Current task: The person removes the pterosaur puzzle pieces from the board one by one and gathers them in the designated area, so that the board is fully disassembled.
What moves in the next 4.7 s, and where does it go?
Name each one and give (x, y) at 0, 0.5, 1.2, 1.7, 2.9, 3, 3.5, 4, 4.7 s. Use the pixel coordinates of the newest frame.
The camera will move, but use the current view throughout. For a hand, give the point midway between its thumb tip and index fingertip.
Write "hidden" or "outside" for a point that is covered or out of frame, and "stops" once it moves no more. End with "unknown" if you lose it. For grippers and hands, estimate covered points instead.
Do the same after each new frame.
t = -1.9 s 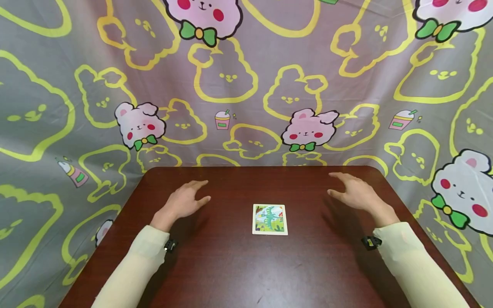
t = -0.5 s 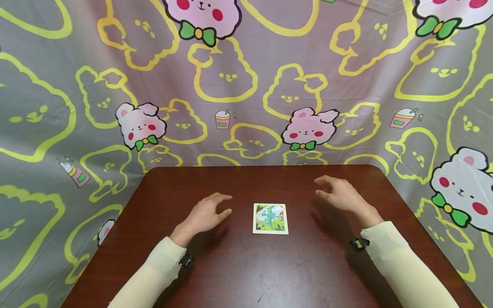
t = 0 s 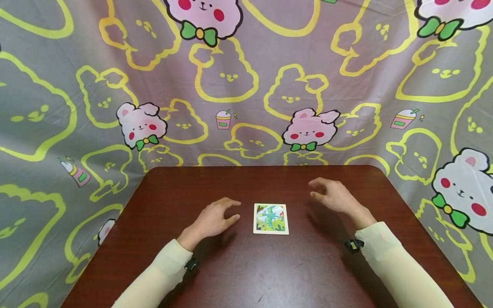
left hand: (240, 211) (246, 217) (254, 224) (258, 229) (262, 236) stops
right hand: (310, 190) (301, 191) (289, 195) (285, 197) (269, 204) (268, 204) (265, 205) stops

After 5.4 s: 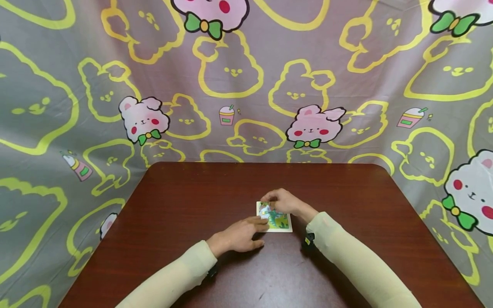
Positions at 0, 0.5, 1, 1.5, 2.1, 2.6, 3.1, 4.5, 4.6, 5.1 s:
green and brown corner puzzle piece: (263, 207) (263, 207) (264, 206) (264, 206) (264, 206) (267, 204) (274, 202) (297, 204) stops
right hand: (265, 205) (265, 204) (266, 205) (265, 206) (263, 205) (267, 201) (275, 199) (299, 201) stops

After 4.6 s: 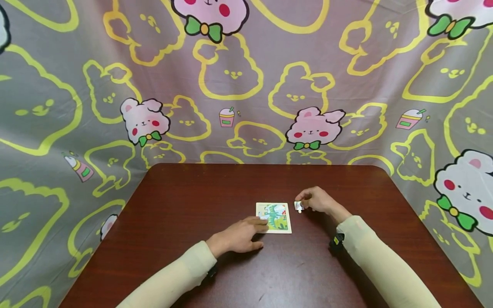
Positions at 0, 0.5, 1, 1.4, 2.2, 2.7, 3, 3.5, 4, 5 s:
right hand: (299, 203) (299, 203) (288, 200) (280, 200) (274, 204) stops

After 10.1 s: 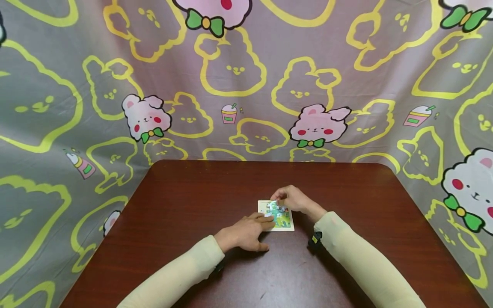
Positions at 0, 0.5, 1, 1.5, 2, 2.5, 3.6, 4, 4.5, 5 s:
teal and white edge puzzle piece: (273, 205) (272, 206) (272, 205) (272, 205) (273, 205) (274, 205) (277, 199) (286, 199) (297, 198) (309, 200)
right hand: (274, 203) (273, 202) (273, 203) (273, 202) (275, 203) (275, 203) (280, 195) (288, 196) (300, 196) (313, 199)

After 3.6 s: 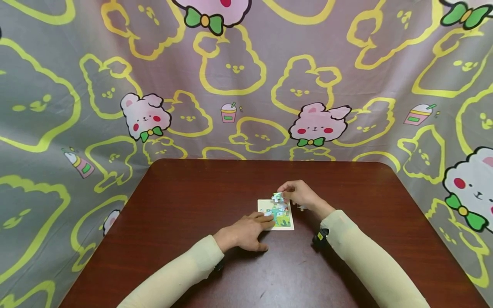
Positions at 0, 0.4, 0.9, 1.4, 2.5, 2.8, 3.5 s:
teal and white edge puzzle piece: (277, 198) (286, 198) (297, 197) (309, 199) (317, 205) (317, 206) hidden
right hand: (280, 194) (288, 195) (300, 195) (313, 197) (315, 199) (303, 198) (286, 202)

